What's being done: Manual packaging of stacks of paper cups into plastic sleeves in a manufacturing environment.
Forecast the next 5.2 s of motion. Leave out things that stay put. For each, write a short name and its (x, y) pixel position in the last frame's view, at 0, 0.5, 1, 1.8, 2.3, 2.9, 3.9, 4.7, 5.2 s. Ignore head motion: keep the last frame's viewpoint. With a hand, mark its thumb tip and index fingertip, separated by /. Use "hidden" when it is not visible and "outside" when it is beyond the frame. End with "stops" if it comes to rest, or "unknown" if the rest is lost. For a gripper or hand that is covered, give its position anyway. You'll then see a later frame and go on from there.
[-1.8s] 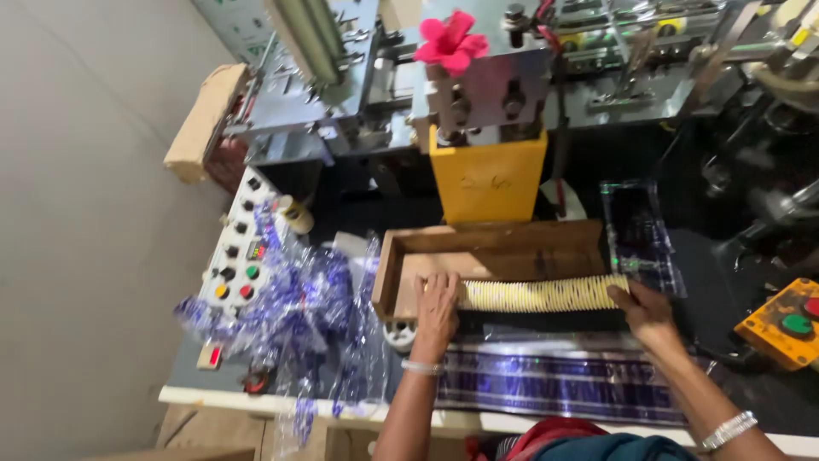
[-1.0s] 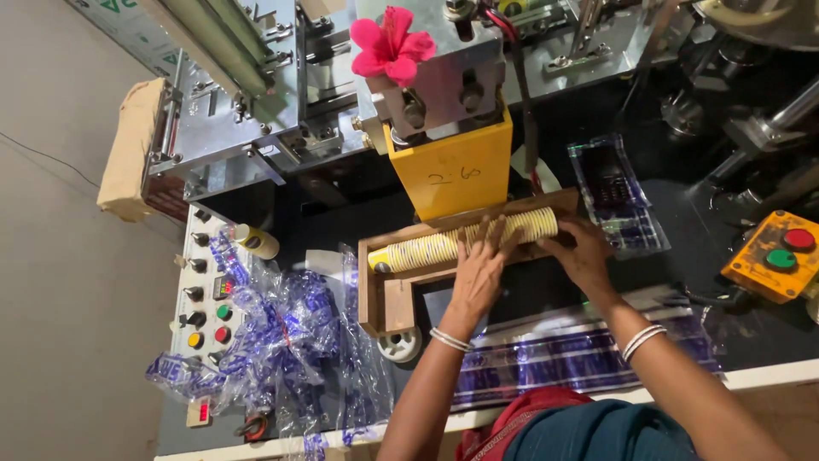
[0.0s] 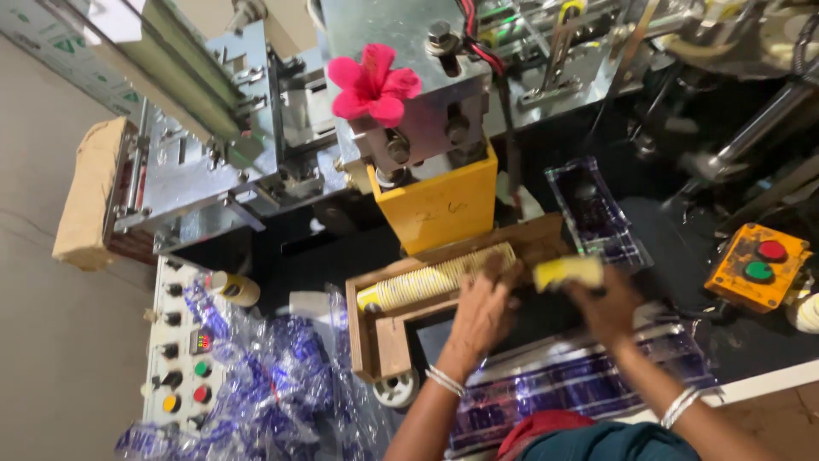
short stack of yellow paper cups: (568, 273) (478, 331) (477, 330) (480, 331) (439, 339) hidden hidden hidden hidden
long stack of yellow paper cups: hidden outside outside (547, 282) (504, 321) (488, 329) stops
left hand: (513, 305)/(519, 261) (477, 348)/(483, 304) (483, 354)/(476, 300) (484, 356)/(478, 306) (457, 359)/(462, 318) (401, 326)/(389, 314) (411, 341)/(407, 336) (395, 305)/(391, 299) (406, 300)/(400, 297)
right hand: (566, 282)/(577, 268) (681, 36)/outside outside (517, 308)/(519, 284) (569, 318)/(583, 293) (523, 265)/(526, 254) (515, 254)/(520, 246) (600, 296)/(603, 289) (604, 296)/(607, 289)

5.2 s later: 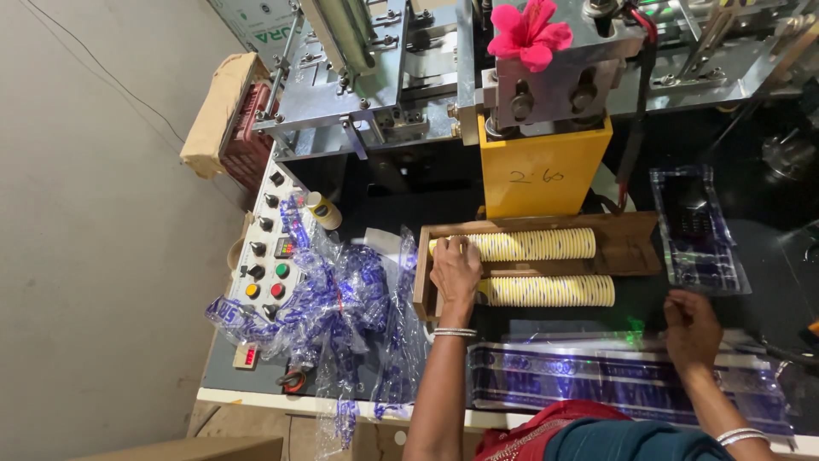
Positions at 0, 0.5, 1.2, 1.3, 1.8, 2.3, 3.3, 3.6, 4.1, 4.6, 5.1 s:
left hand: (469, 246)/(464, 242) (483, 247)/(473, 240) (495, 251)/(492, 243) (495, 250)/(492, 244) (505, 247)/(502, 241) (517, 246)/(511, 243) (534, 252)/(526, 246) (537, 247)/(536, 245) (540, 246)/(545, 243) (555, 254)/(550, 249) (572, 241)/(570, 237)

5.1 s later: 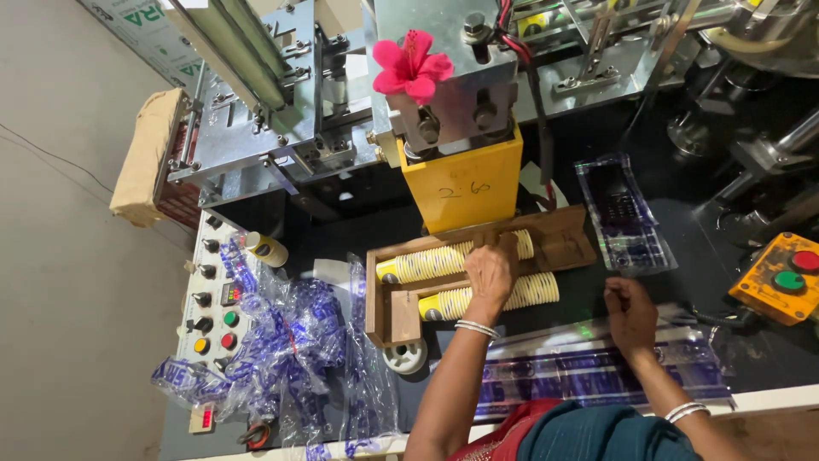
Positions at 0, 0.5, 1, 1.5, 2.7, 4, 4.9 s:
long stack of yellow paper cups: (490, 297) (490, 297) (493, 310) (471, 315) stops
clear plastic sleeve with purple print: hidden hidden hidden hidden (325, 348) (478, 289) (524, 335)
crumpled bundle of purple plastic sleeves: (284, 341) (284, 341) (284, 341) (261, 392) (290, 374) (298, 361) (298, 361)
left hand: (512, 245)/(510, 241) (521, 246)/(505, 235) (412, 334)/(399, 323) (328, 405)/(325, 397) (280, 407)/(259, 406) (367, 349)/(371, 336) (412, 322)/(416, 318)
right hand: (608, 290)/(609, 280) (588, 268)/(590, 257) (532, 299)/(545, 268) (363, 370)/(333, 365) (330, 360)/(306, 337) (552, 218)/(552, 214) (639, 300)/(646, 285)

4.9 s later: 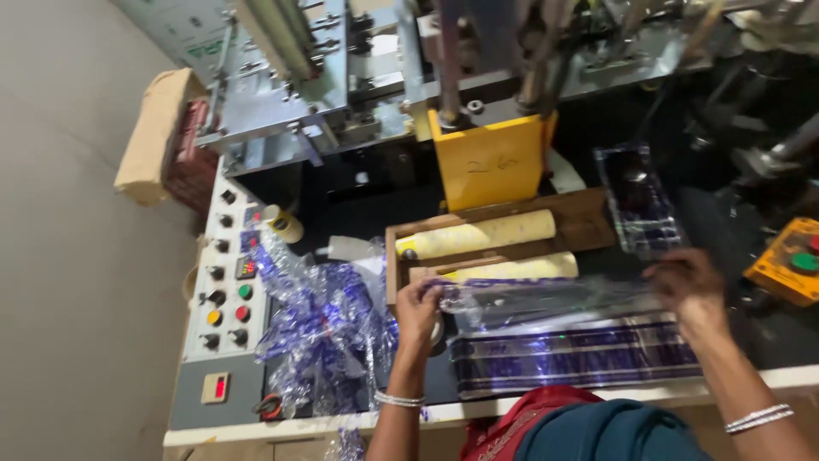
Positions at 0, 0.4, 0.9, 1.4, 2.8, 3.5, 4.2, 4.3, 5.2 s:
long stack of yellow paper cups: (476, 236) (476, 236) (476, 236) (487, 228) (591, 319) (625, 259) (528, 293) (527, 297) (541, 299)
clear plastic sleeve with purple print: (550, 301) (523, 297) (508, 279) (512, 271) (584, 232) (619, 261) (520, 292) (522, 293) (533, 293)
left hand: (439, 283)/(443, 280) (420, 272)/(428, 271) (418, 257)/(413, 265) (427, 246)/(422, 247) (552, 253)/(561, 245) (706, 324)/(693, 322) (481, 242)/(484, 254) (480, 243)/(482, 257) (504, 249)/(504, 260)
right hand: (666, 272)/(675, 258) (642, 324)/(633, 307) (591, 259)/(601, 254) (535, 239)/(532, 202) (582, 254)/(562, 257) (680, 345)/(668, 307) (670, 228)/(666, 212) (663, 234)/(652, 202) (606, 194)/(633, 163)

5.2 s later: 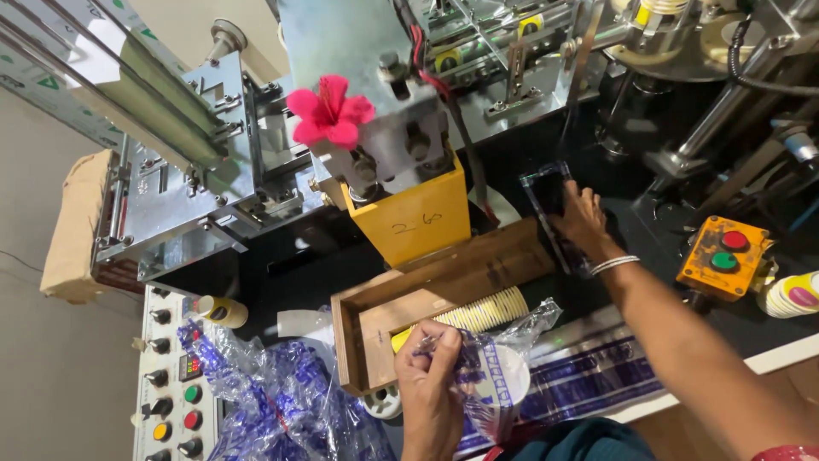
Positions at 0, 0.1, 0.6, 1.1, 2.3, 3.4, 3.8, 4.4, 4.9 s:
long stack of yellow paper cups: (499, 382) (499, 382) (503, 388) (497, 387) (524, 398) (647, 121) (590, 252) (551, 345) (557, 338)
clear plastic sleeve with purple print: (489, 379) (489, 379) (495, 382) (493, 380) (511, 392) (638, 136) (590, 252) (551, 345) (557, 338)
left hand: (449, 334)/(452, 345) (450, 335)/(453, 347) (453, 331)/(461, 345) (448, 332)/(454, 353) (462, 343)/(482, 351) (586, 304)/(581, 312) (576, 249)/(587, 243) (570, 328)/(567, 323) (545, 333)/(533, 333)
right hand: (548, 218)/(566, 183) (553, 226)/(573, 189) (576, 281)/(577, 255) (610, 268)/(597, 231) (594, 390)/(579, 371) (719, 272)/(719, 258) (658, 237)/(644, 233) (592, 320)/(579, 304) (550, 381)/(541, 301)

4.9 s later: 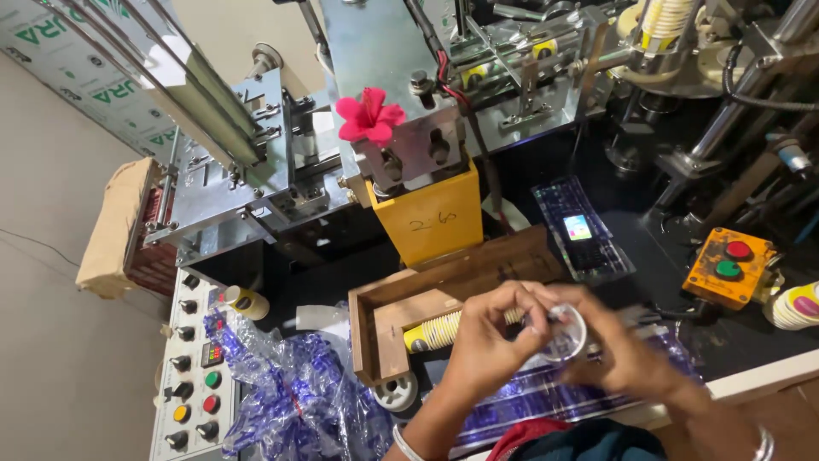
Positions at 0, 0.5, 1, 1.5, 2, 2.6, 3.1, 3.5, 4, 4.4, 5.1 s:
long stack of yellow paper cups: (558, 336) (538, 382) (492, 382) (403, 420) outside hidden hidden hidden hidden hidden hidden
long stack of yellow paper cups: (458, 328) (458, 328) (458, 328) (469, 332) (448, 300) (417, 300) stops
long stack of yellow paper cups: (668, 19) (668, 19) (668, 19) (668, 19) (668, 19) (668, 19) (668, 19) outside (644, 96) (625, 193) (459, 344)
clear plastic sleeve with purple print: (558, 336) (538, 382) (492, 379) (403, 420) outside hidden hidden hidden hidden hidden hidden
left hand: (546, 329)/(535, 328) (537, 379)/(533, 360) (479, 426)/(466, 358) (427, 433)/(403, 399) outside outside (359, 409)/(360, 400) (379, 367)/(382, 362) (391, 360)/(396, 353) (413, 367)/(419, 359) (465, 364)/(480, 332)
right hand: (550, 375)/(544, 302) (555, 367)/(559, 358) (538, 374)/(549, 390) (484, 348)/(480, 312) (501, 289)/(521, 263) (488, 315)/(499, 286) (622, 25)/outside outside (620, 63)/(665, 47) (586, 253)/(593, 230) (501, 359)/(495, 322)

